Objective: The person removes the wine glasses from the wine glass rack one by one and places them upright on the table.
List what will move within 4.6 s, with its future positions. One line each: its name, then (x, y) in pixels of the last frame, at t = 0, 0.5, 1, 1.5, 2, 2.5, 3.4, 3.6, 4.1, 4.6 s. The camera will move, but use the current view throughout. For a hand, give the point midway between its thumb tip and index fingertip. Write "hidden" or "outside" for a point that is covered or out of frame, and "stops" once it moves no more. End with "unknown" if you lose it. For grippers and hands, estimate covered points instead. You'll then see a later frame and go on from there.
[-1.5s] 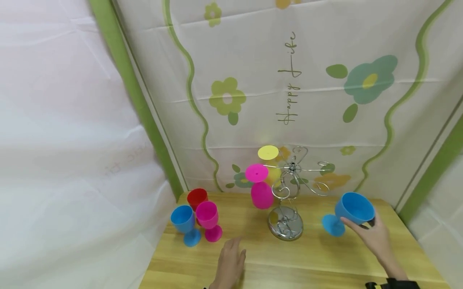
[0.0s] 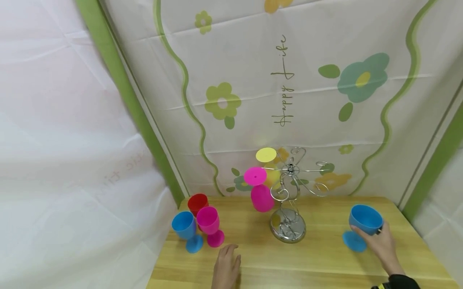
left hand: (239, 255) (236, 230) (248, 186) (263, 180) (267, 177) (265, 180) (264, 174) (265, 174) (270, 174) (273, 178)

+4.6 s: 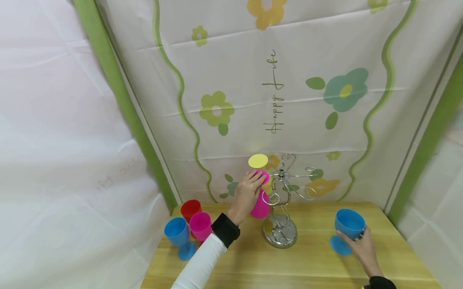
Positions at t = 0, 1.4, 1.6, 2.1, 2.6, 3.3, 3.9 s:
wide pink plastic goblet: (260, 197) (250, 215) (252, 220) (262, 228) (272, 240) (280, 248) (331, 253)
left hand: (265, 182) (229, 213) (232, 222) (242, 230) (250, 243) (258, 254) (242, 248)
right hand: (355, 229) (367, 252) (362, 262) (305, 250) (276, 251) (285, 250) (337, 253)

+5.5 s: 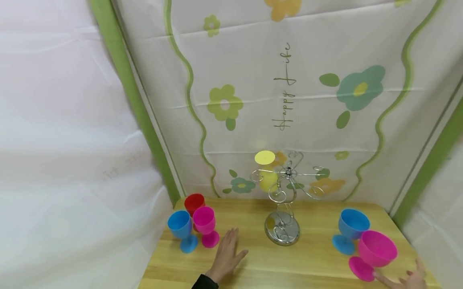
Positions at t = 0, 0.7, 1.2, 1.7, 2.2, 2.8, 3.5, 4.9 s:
yellow plastic goblet: (268, 173) (268, 173) (268, 173) (268, 173) (266, 172) (262, 174) (259, 188) (268, 193)
left hand: (242, 242) (242, 240) (244, 239) (246, 241) (248, 240) (248, 238) (246, 238) (274, 188)

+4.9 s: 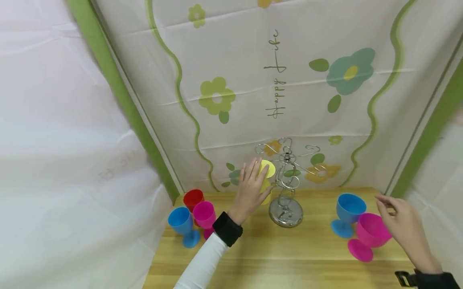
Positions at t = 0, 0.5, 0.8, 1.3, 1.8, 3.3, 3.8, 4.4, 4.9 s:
left hand: (270, 178) (272, 174) (271, 173) (270, 172) (273, 170) (274, 169) (267, 169) (267, 167) (270, 165)
right hand: (380, 202) (387, 213) (387, 213) (390, 217) (389, 222) (389, 227) (389, 227) (391, 228) (392, 230)

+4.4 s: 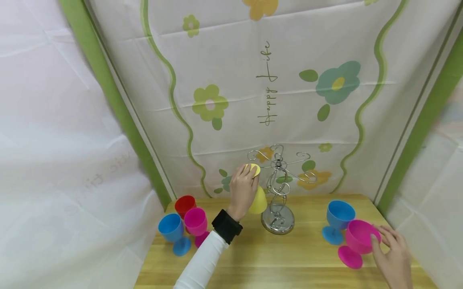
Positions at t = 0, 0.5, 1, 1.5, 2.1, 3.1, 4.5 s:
yellow plastic goblet: (257, 192) (257, 190) (260, 190) (263, 192) (257, 197) (244, 209) (252, 235)
left hand: (258, 172) (262, 171) (267, 172) (269, 177) (255, 182) (221, 214) (235, 245)
right hand: (378, 233) (379, 235) (381, 237) (381, 238) (380, 243) (357, 241) (269, 235)

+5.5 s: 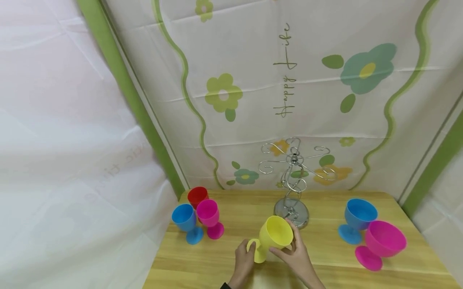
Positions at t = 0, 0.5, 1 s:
yellow plastic goblet: (272, 237) (273, 237) (305, 227)
left hand: (256, 246) (257, 245) (251, 230)
right hand: (279, 236) (281, 237) (312, 228)

